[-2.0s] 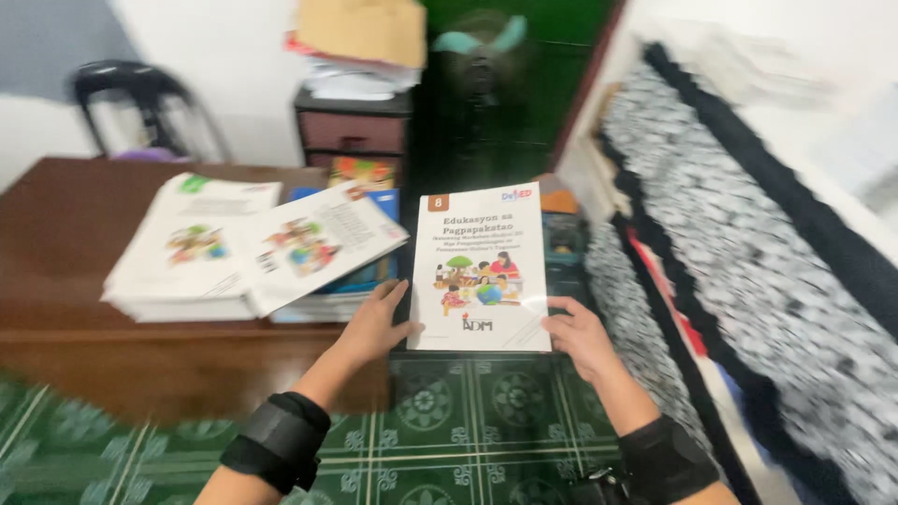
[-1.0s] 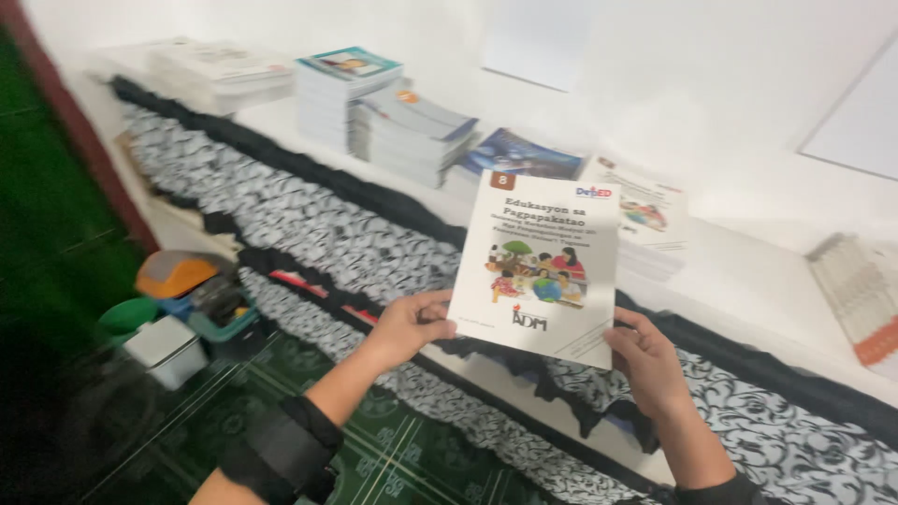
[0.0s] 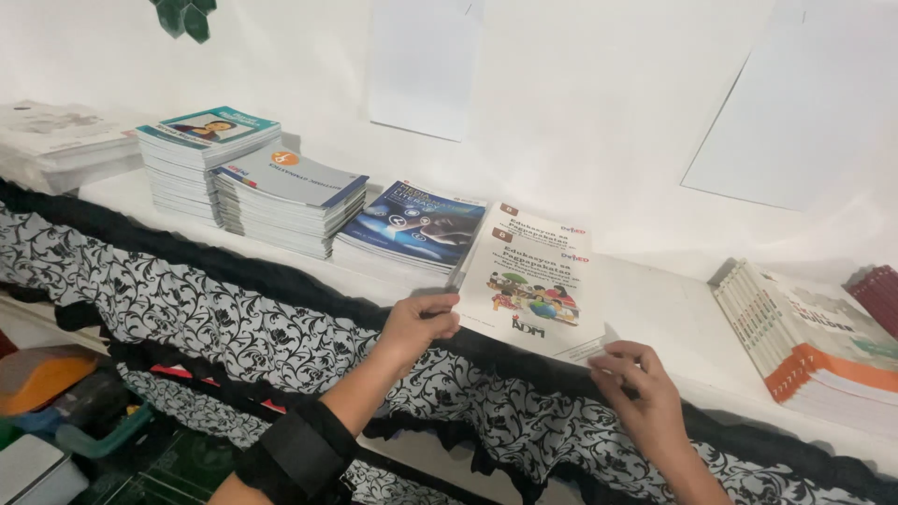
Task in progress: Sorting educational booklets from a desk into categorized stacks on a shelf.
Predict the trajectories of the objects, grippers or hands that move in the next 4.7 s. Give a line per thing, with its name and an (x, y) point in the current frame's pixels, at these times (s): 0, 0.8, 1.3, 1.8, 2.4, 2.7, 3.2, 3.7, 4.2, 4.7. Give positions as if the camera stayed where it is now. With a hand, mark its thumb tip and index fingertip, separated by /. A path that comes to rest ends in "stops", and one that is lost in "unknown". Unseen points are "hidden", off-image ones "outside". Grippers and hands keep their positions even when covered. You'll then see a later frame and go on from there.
white Edukasyon sa Pagpapakatao booklet: (535, 290) (531, 256) (532, 254) (532, 254) (533, 256) (532, 258) (533, 257) (533, 257) (537, 266) (537, 266)
left hand: (455, 317)/(456, 299) (471, 288)/(461, 264) (467, 281)/(457, 269) (467, 280)/(457, 271) (458, 281)/(452, 280) (449, 288)/(450, 288) (449, 287)/(449, 290) (451, 293)/(448, 294) (421, 315)/(408, 321) (162, 478)/(164, 462)
right hand: (599, 380)/(594, 362) (585, 318)/(586, 311) (580, 315)/(582, 308) (581, 316)/(579, 308) (589, 326)/(601, 307) (587, 327)/(600, 308) (589, 327)/(598, 310) (591, 327)/(598, 310) (581, 317)/(590, 292) (283, 426)/(271, 401)

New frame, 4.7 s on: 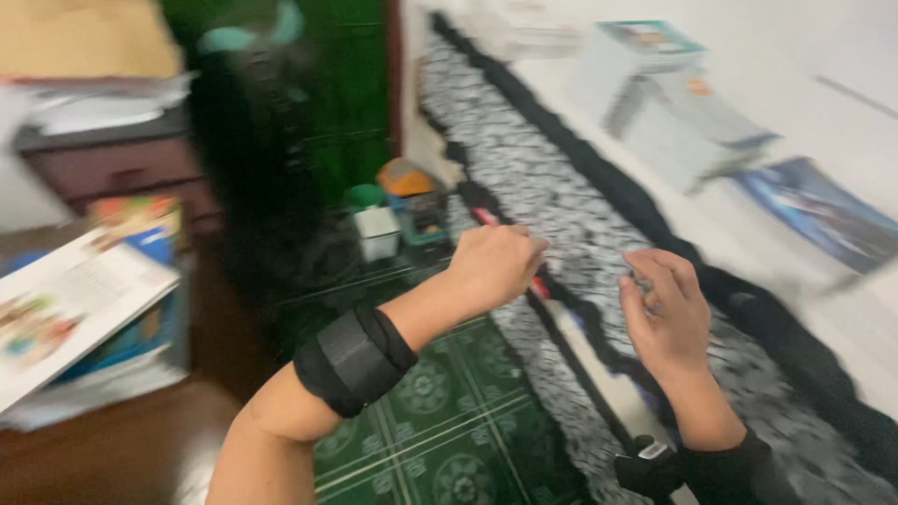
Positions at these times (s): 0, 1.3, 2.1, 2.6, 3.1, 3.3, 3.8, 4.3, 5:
white Edukasyon sa Pagpapakatao booklet: (63, 311) (28, 309) (84, 345) (204, 278) (459, 222) (578, 241) outside outside outside
left hand: (536, 262)/(538, 254) (55, 393)/(33, 362) (202, 393)/(188, 395) (157, 373)/(136, 341) (365, 298)/(377, 267) (457, 296)/(472, 267) (711, 317)/(739, 300) (829, 301)/(853, 290) (838, 281)/(842, 271)
right hand: (623, 281)/(630, 259) (143, 377)/(132, 362) (218, 353)/(221, 341) (315, 300)/(318, 280) (535, 294)/(540, 271) (637, 329)/(641, 307) outside outside outside

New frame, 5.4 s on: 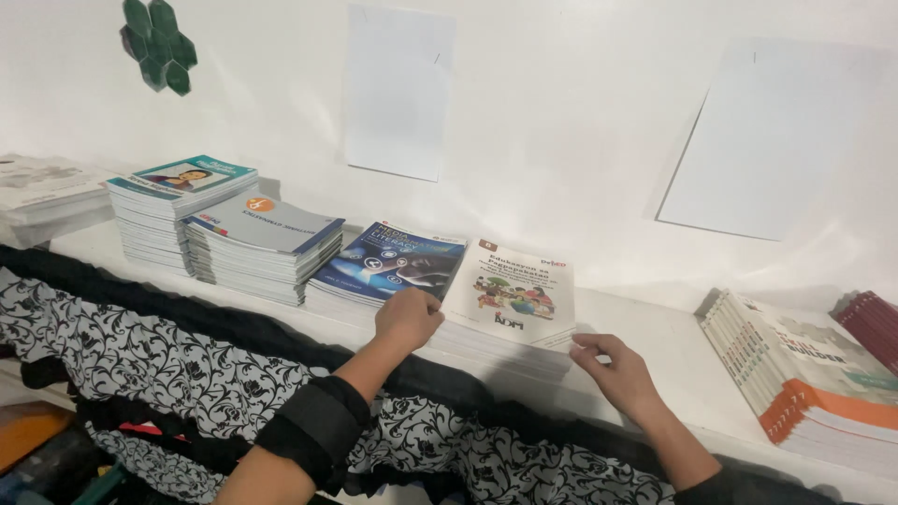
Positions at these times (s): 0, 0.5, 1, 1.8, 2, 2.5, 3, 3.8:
left hand: (440, 318)/(437, 309) (438, 317)/(436, 312) (434, 319)/(428, 316) outside outside unknown
right hand: (574, 351)/(577, 340) (573, 352)/(573, 343) (571, 354)/(573, 339) outside outside unknown

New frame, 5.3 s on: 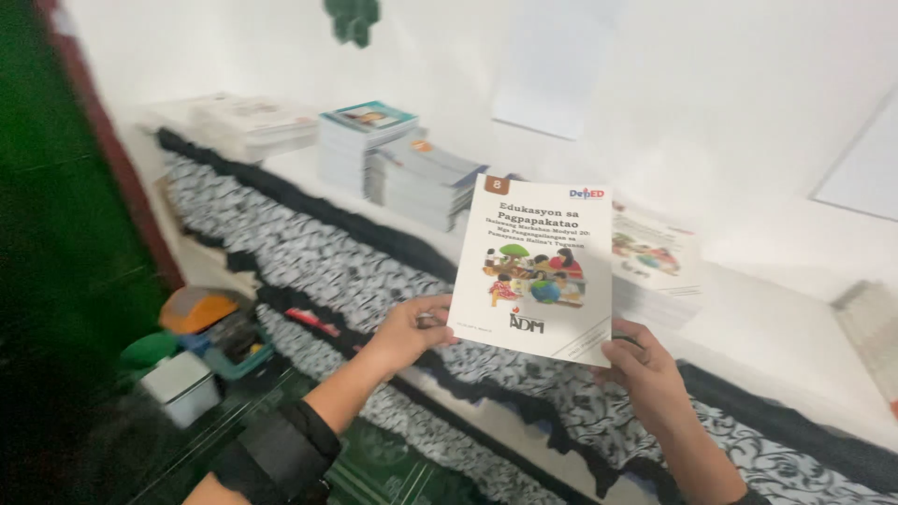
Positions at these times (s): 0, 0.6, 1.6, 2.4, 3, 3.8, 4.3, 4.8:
white Edukasyon sa Pagpapakatao booklet: (535, 269) (664, 229) (650, 244) (649, 236) (657, 252) stops
left hand: (449, 334)/(457, 301) (567, 264)/(578, 242) (566, 258)/(569, 253) (565, 258)/(566, 252) (495, 279)/(500, 274) outside outside outside
right hand: (611, 343)/(607, 326) (715, 309)/(718, 299) (703, 306)/(699, 303) (690, 312)/(688, 308) (580, 310)/(582, 296) outside outside outside

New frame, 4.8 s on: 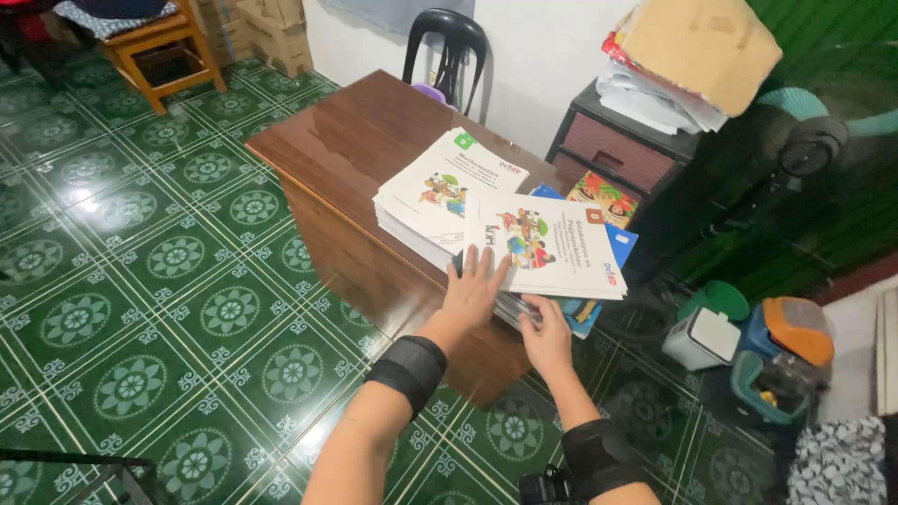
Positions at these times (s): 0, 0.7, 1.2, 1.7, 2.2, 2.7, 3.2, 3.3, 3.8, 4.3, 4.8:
white Edukasyon sa Pagpapakatao booklet: (542, 245) (546, 260) (546, 270) (580, 311) (767, 410) outside hidden hidden hidden hidden hidden
left hand: (487, 297)/(505, 255) (522, 324)/(526, 315) (514, 337)/(527, 328) (497, 334)/(496, 302) (621, 410)/(646, 367) outside outside unknown
right hand: (522, 314)/(524, 297) (553, 312)/(559, 318) (569, 334)/(564, 328) (621, 386)/(627, 368) outside outside unknown

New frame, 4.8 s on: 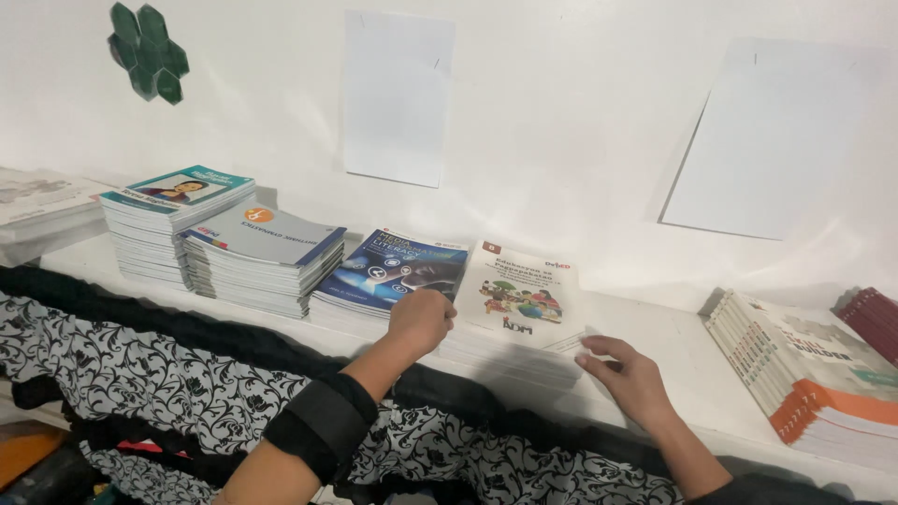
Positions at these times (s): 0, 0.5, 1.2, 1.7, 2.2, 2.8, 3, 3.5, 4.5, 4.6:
white Edukasyon sa Pagpapakatao booklet: (521, 295) (519, 294) (510, 311) hidden hidden hidden hidden hidden hidden hidden
left hand: (450, 324)/(453, 315) (450, 322)/(452, 316) (325, 378)/(325, 371) outside unknown
right hand: (582, 358)/(586, 343) (578, 357)/(578, 346) (404, 381)/(395, 363) outside unknown

